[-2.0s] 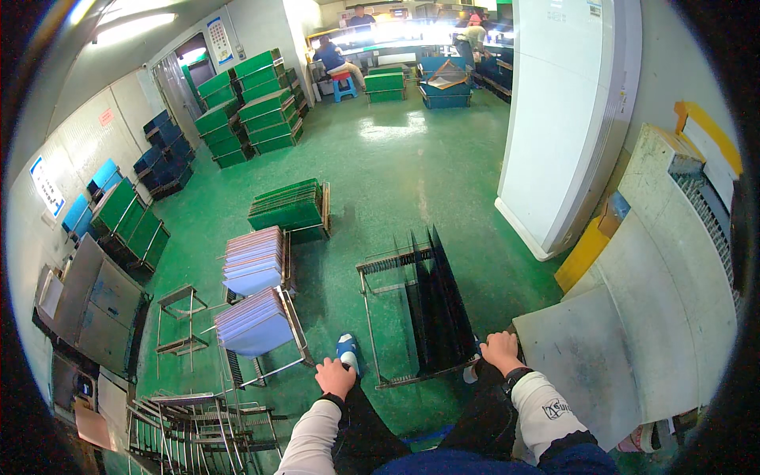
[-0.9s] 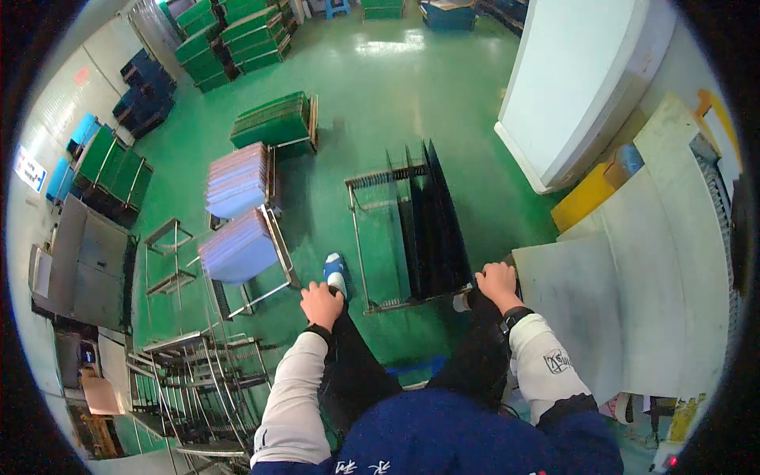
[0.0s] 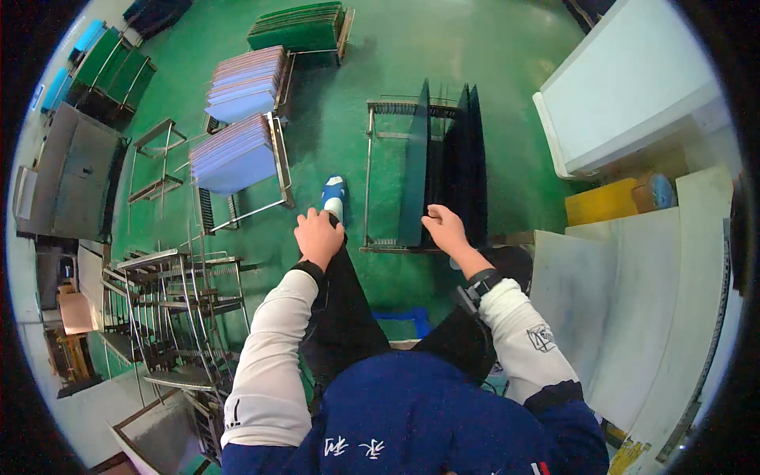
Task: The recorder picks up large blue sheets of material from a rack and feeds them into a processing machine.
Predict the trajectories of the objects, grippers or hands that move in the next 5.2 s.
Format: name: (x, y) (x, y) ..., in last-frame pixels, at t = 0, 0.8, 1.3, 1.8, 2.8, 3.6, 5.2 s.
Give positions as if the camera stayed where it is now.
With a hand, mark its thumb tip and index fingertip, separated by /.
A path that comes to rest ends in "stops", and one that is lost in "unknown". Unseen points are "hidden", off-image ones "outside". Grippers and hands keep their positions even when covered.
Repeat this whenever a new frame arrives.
large blue sheet: (416, 166) (405, 173) (409, 180) (428, 171) hidden hidden (726, 298)
right hand: (423, 219)/(430, 207) (407, 178)/(414, 181) (424, 162)/(427, 165) (442, 147)/(442, 149) unknown

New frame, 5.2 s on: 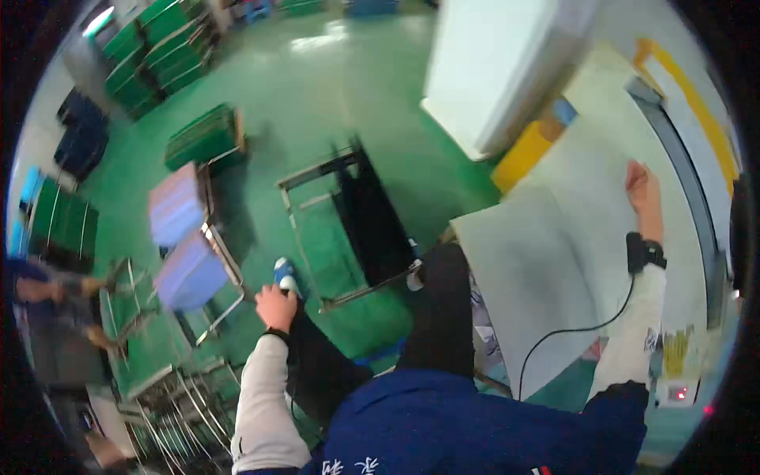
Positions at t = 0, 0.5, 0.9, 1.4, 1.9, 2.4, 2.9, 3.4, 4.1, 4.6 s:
large blue sheet: (355, 226) (355, 226) (355, 226) (335, 213) (338, 209) (347, 212) (351, 217) (349, 215) (347, 188) (437, 103)
right hand: (642, 159)/(632, 157) (361, 209)/(360, 214) (336, 237)/(340, 224) (331, 241)/(332, 223) (331, 228)/(340, 216) (343, 229)/(350, 224) (350, 231)/(353, 232) (351, 229)/(355, 227) (377, 173)/(375, 164) (504, 133)/(499, 120)

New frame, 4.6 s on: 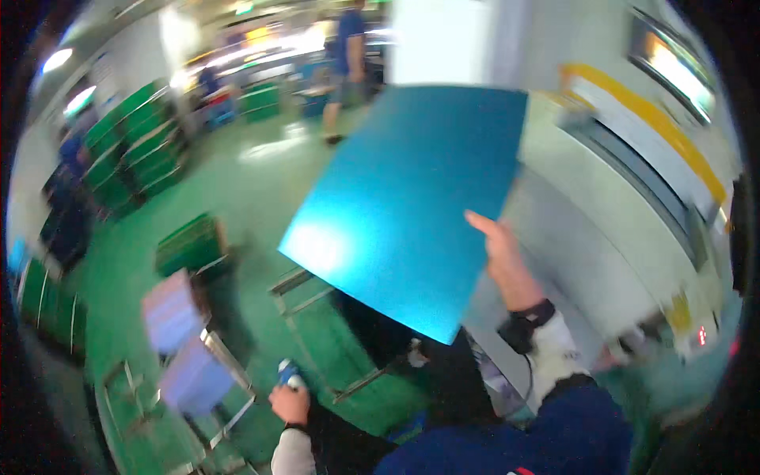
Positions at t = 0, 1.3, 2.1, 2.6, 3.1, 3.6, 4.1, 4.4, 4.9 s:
large blue sheet: (416, 202) (630, 213) (636, 212) (637, 213) (642, 212) (645, 210) stops
left hand: (299, 388)/(290, 390) (298, 375)/(287, 375) (302, 374)/(288, 373) stops
right hand: (471, 217)/(466, 207) (609, 215)/(606, 213) (614, 209)/(611, 210) (615, 207)/(613, 207) (621, 203)/(618, 204) stops

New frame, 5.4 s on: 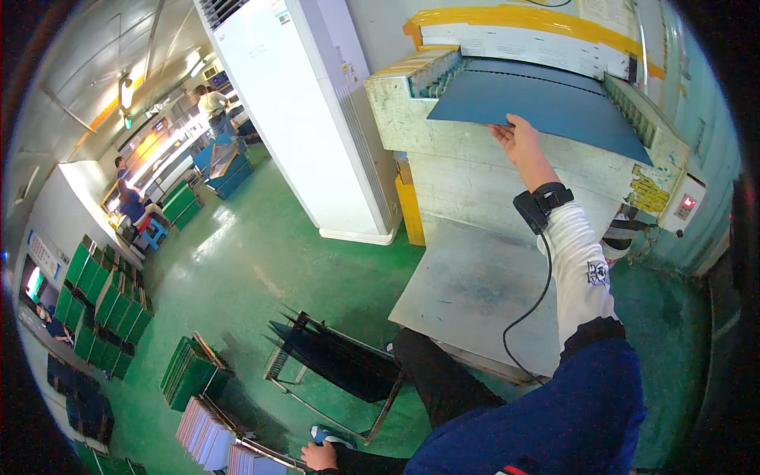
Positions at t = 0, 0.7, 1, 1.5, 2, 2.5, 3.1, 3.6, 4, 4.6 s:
large blue sheet: (538, 103) (535, 101) (533, 100) (535, 98) (535, 97) (505, 101) stops
right hand: (508, 113)/(505, 116) (504, 111)/(502, 114) (504, 108)/(499, 114) (513, 109)/(502, 119) (515, 110)/(504, 117) (495, 127)/(485, 134) (383, 266)/(382, 275) (361, 359)/(365, 361) (378, 353)/(381, 354) (360, 366)/(361, 364)

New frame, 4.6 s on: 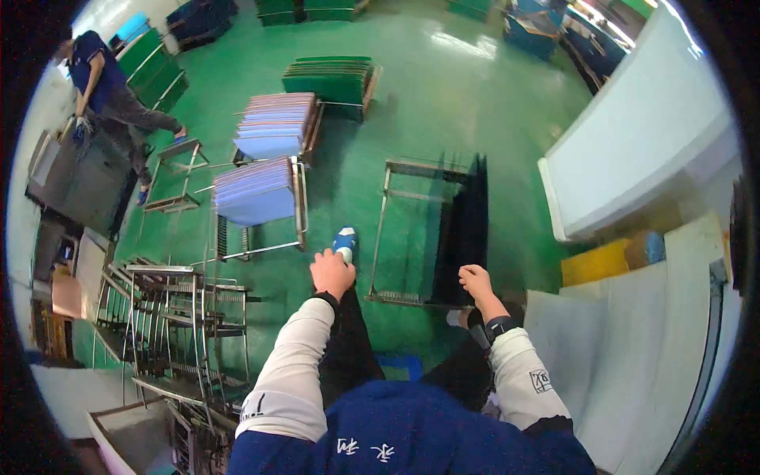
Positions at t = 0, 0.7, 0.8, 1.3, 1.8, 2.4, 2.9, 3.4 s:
right hand: (459, 270)/(460, 269) (435, 227)/(448, 208) (433, 228)/(445, 208) (448, 214)/(459, 202) (443, 214)/(449, 208) (433, 222)/(443, 210) (423, 226)/(426, 220) (440, 236)/(444, 237)

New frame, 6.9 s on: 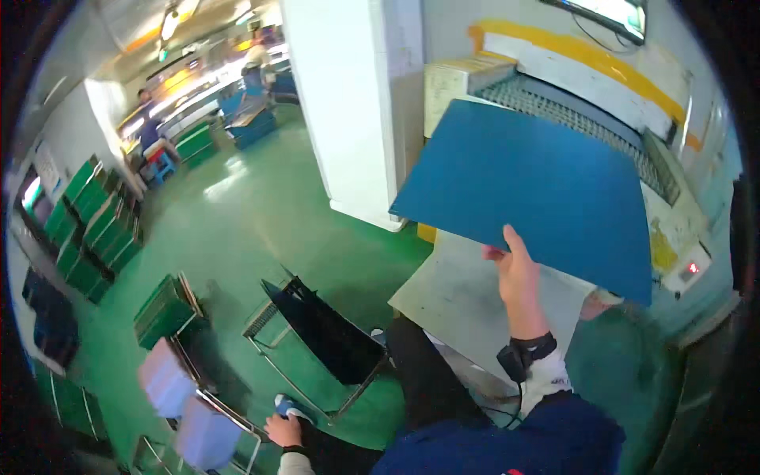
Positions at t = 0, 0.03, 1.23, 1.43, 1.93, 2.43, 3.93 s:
large blue sheet: (534, 190) (539, 193) (570, 164) (577, 154) (586, 143) (588, 141) hidden
right hand: (516, 230)/(510, 226) (516, 231)/(511, 227) (588, 189)/(583, 188) (585, 177)/(582, 177) (575, 147)/(571, 150) (573, 142)/(567, 146) (543, 171)/(539, 163)

